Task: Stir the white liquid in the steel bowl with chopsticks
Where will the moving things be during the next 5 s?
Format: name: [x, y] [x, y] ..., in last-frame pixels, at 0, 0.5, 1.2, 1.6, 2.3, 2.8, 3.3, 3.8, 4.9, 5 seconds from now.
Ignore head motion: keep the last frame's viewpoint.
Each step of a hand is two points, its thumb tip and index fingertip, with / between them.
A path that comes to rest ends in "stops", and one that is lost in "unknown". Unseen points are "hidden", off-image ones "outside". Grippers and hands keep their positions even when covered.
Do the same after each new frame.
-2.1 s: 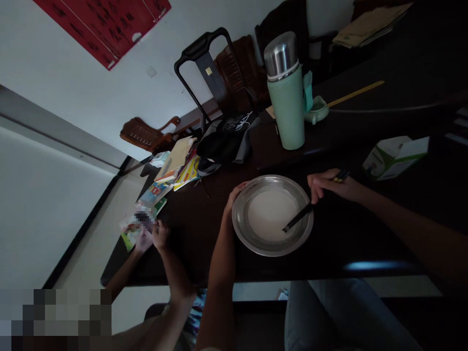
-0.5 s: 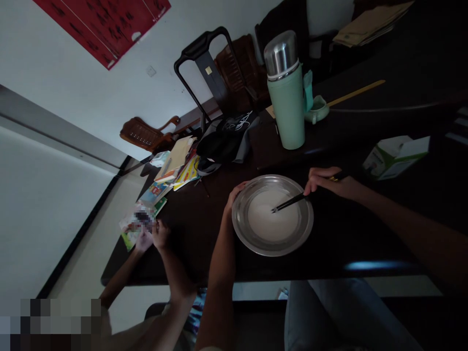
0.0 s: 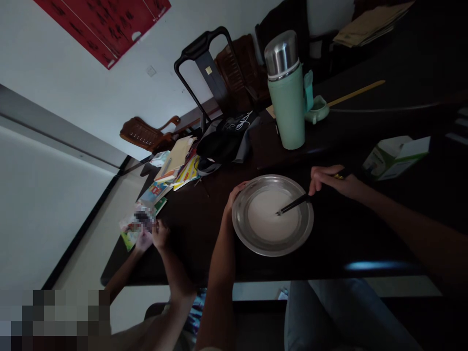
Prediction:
pair of black chopsticks: [313, 193] [313, 196] [306, 193] [303, 199] [312, 201] [305, 204] [303, 199] [306, 194] [309, 205] [302, 203]
right hand: [311, 177]/[318, 193] [310, 177]/[320, 194] [306, 183]/[312, 196] [303, 190]/[309, 201] [309, 184]/[318, 199] [305, 189]/[312, 201] [303, 189]/[309, 201] [305, 184]/[311, 196] [307, 187]/[317, 202] [302, 192]/[309, 204]

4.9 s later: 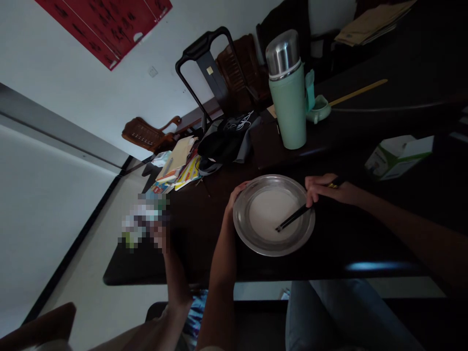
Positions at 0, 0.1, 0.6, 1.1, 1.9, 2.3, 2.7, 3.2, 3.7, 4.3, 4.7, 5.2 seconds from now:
pair of black chopsticks: [310, 205] [303, 203] [304, 198] [309, 195] [303, 201] [303, 201] [304, 203] [304, 199] [309, 197] [311, 205] [314, 201] [311, 204]

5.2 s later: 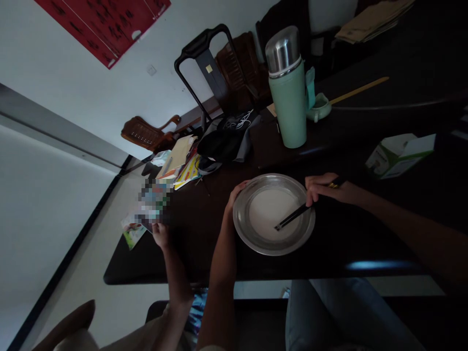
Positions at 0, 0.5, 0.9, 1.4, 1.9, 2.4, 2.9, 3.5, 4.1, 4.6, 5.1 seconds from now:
right hand: [308, 187]/[317, 202] [305, 191]/[313, 204] [308, 186]/[318, 201] [306, 189]/[314, 203] [304, 193]/[312, 205] [303, 192]/[310, 203] [302, 191]/[307, 201] [307, 183]/[317, 198] [304, 192]/[311, 204] [303, 191]/[308, 202] [303, 189]/[308, 200]

